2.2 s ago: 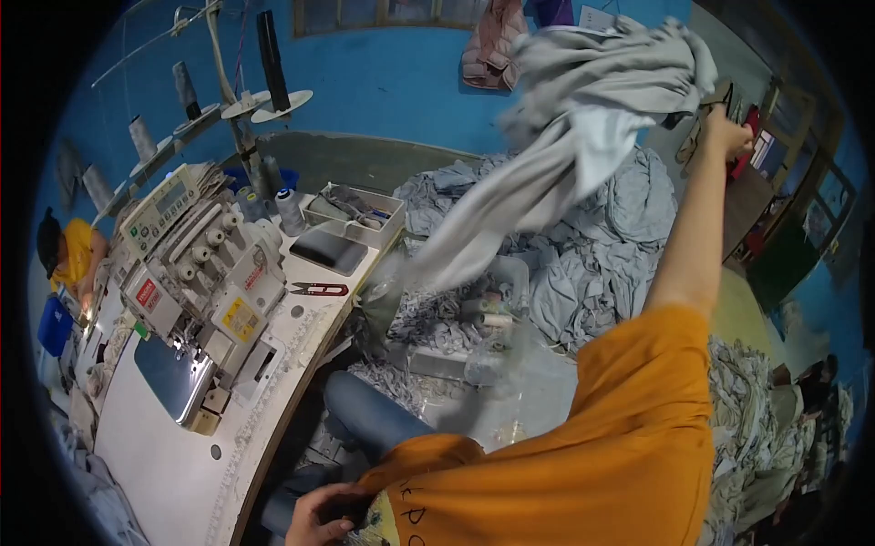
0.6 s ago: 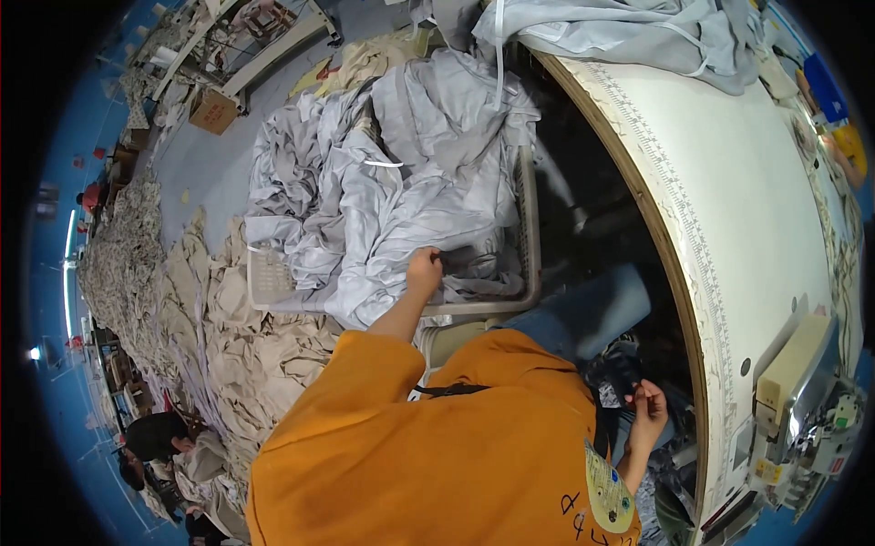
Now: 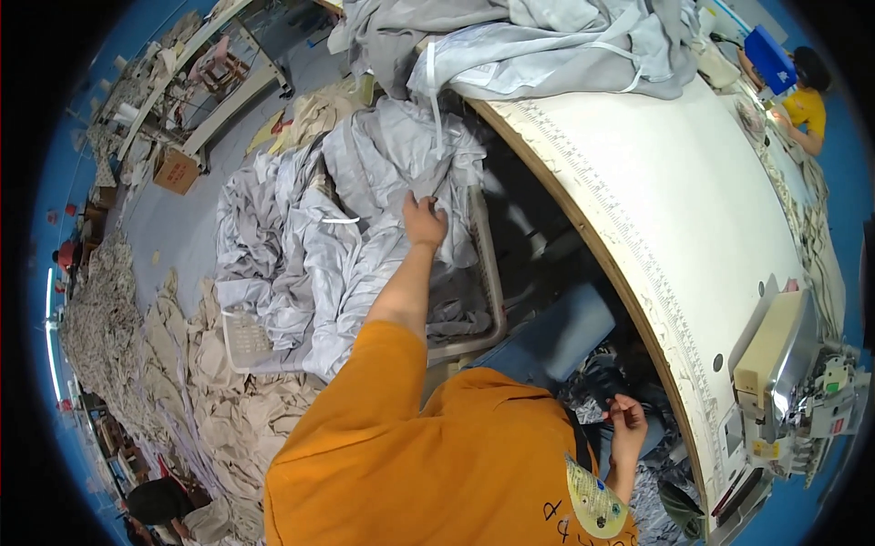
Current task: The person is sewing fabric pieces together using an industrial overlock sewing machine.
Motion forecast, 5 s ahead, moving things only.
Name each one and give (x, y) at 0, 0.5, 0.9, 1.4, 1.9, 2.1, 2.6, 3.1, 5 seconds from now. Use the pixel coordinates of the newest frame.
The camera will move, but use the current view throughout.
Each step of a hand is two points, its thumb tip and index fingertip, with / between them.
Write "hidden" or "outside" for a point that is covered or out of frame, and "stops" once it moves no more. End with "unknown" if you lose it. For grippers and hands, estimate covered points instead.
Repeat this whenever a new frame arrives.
light gray fabric cover with white ties: (399, 212) (403, 194) (416, 209) (461, 308) (561, 376) (568, 383) (568, 370) (586, 403) (701, 537)
left hand: (441, 212)/(437, 203) (442, 190)/(435, 189) (482, 274)/(495, 264) (558, 390)/(586, 381) (528, 313)/(529, 271) (514, 324)/(508, 300) (474, 287)/(459, 299) (504, 282)/(487, 263) unknown
right hand: (617, 405)/(617, 397) (624, 420)/(625, 413) (601, 389)/(601, 382) (534, 351)/(529, 342) (676, 492)/(682, 497) (663, 498)/(666, 503) (659, 479)/(656, 484) (665, 473)/(654, 471) (637, 365)/(625, 350)

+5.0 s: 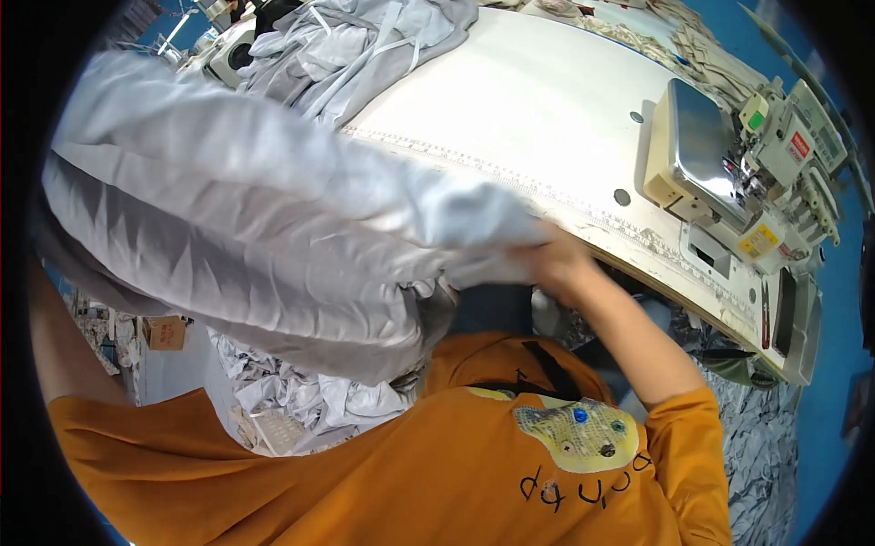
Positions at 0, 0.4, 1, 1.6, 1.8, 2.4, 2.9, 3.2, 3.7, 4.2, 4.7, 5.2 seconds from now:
light gray fabric cover with white ties: (280, 225) (557, 196) (559, 249) (378, 293) (402, 288) (576, 291) (416, 160) (626, 99) (557, 99) (524, 113) (614, 113) (624, 122)
right hand: (528, 246)/(520, 244) (837, 426)/(844, 407) (680, 376)/(679, 365) (586, 330)/(583, 317) (616, 336)/(621, 300) (803, 319)/(805, 318) (678, 351)/(686, 340) (717, 281)/(723, 270) (734, 236)/(739, 220) (746, 245)/(749, 241) (733, 268)/(744, 260) (727, 241)/(745, 240)

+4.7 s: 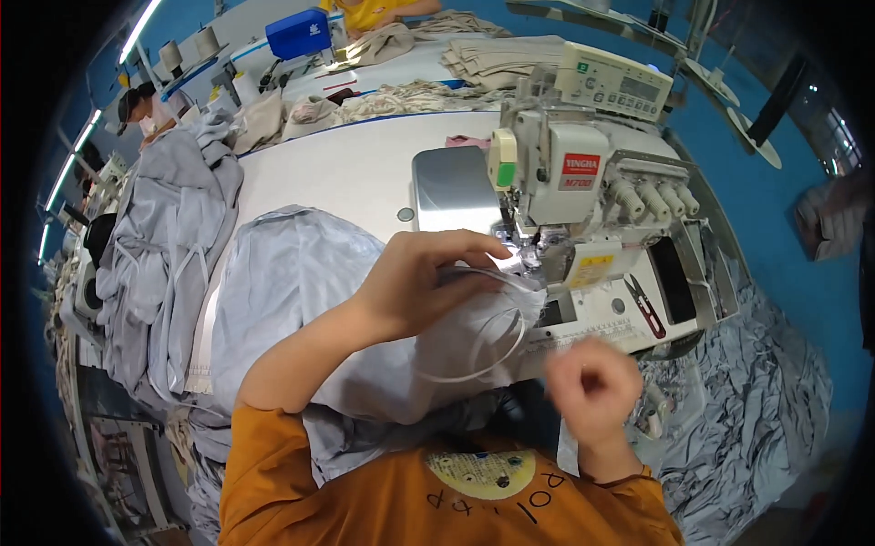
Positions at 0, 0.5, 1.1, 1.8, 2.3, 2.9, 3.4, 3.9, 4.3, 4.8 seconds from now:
light gray fabric cover with white ties: (335, 300) (346, 308) (340, 310) (352, 315) (349, 316) (346, 316) (337, 315) (337, 316) (353, 313) (388, 345)
left hand: (485, 283)/(503, 257) (485, 302)/(503, 276) (480, 314)/(484, 302) (489, 321)/(501, 304) (497, 323)/(505, 309) (501, 329)/(513, 312) (507, 323)/(504, 314) (506, 326)/(500, 320) (498, 295)/(506, 287) (497, 271)/(508, 260)
right hand: (529, 388)/(542, 370) (531, 329)/(550, 320) (512, 374)/(547, 350) (523, 350)/(549, 335) (527, 345)/(545, 329) (544, 330)/(553, 329) (541, 339)/(565, 286) (530, 334)/(537, 321) (539, 283)/(542, 284) (545, 259)/(548, 261)

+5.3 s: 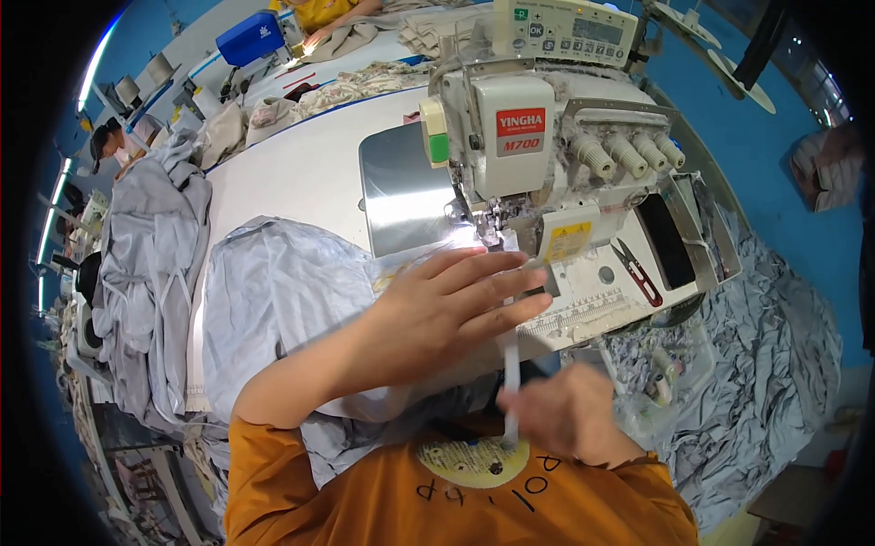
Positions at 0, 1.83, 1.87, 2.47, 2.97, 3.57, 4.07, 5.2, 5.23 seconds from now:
light gray fabric cover with white ties: (321, 314) (377, 321) (374, 324) (386, 308) (373, 284) (346, 239) (381, 302) (361, 299) (356, 296)
left hand: (479, 318)/(527, 302) (335, 414)/(319, 382) (332, 415)/(314, 390) (263, 324)/(210, 295) (202, 203)/(180, 169) unknown
right hand: (515, 386)/(519, 382) (504, 297)/(498, 300) (503, 298)/(498, 300) (502, 296)/(505, 303) (502, 299)/(506, 305) (503, 299)/(508, 307) (501, 297)/(514, 309) (505, 295)/(508, 304) (505, 296)/(508, 304)

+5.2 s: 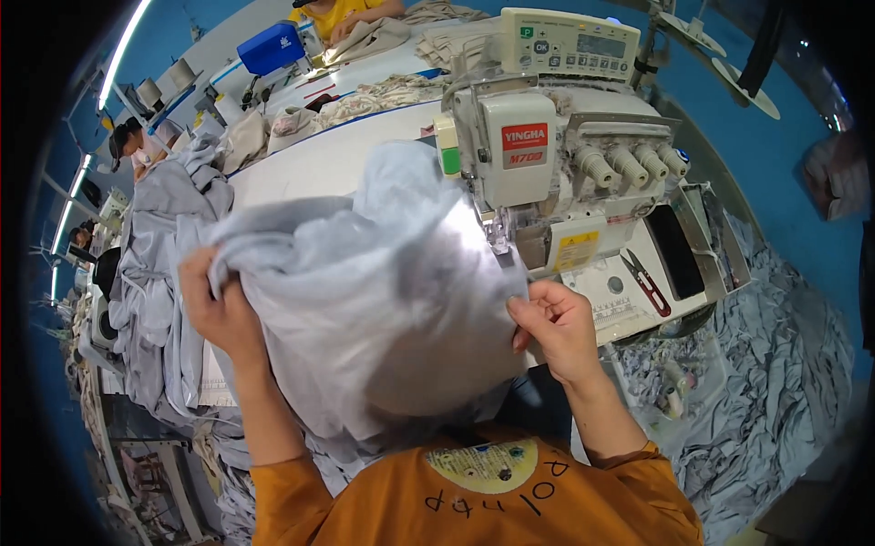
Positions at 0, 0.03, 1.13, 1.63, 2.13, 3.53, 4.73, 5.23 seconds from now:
light gray fabric cover with white ties: (376, 300) (371, 298) (366, 272) (368, 280) (363, 288) (366, 276) (354, 245) (348, 229)
left hand: (230, 274)/(227, 256) (221, 259)/(218, 241) (346, 378)/(339, 345) (255, 253)/(236, 233) (262, 315)/(258, 299) (318, 333)/(321, 318) (193, 72)/(195, 50) outside

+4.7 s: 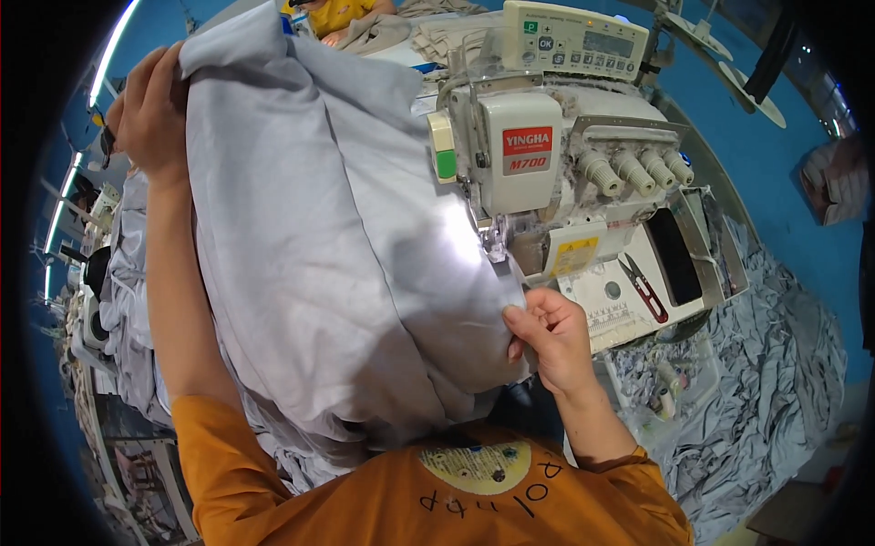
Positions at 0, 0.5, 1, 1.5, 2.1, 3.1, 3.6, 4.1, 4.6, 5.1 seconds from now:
light gray fabric cover with white ties: (342, 253) (337, 234) (360, 266) (343, 270) (329, 258) (318, 245) (340, 324) (314, 289) (322, 284) (324, 287)
left hand: (177, 68)/(179, 45) outside (320, 195)/(311, 143) (280, 185)/(278, 170) (475, 318)/(497, 304) (427, 265)/(459, 243) (402, 273)/(400, 260) (400, 289)/(415, 275) (443, 311)/(474, 285) (449, 298)/(476, 271)
right hand: (512, 312)/(514, 318) (509, 316)/(512, 319) (505, 315)/(508, 319) (509, 307)/(511, 316) (507, 378)/(525, 370) (453, 384)/(434, 371) (624, 428)/(620, 424) (475, 403)/(491, 383) (508, 346)/(521, 313) (506, 318)/(510, 333)

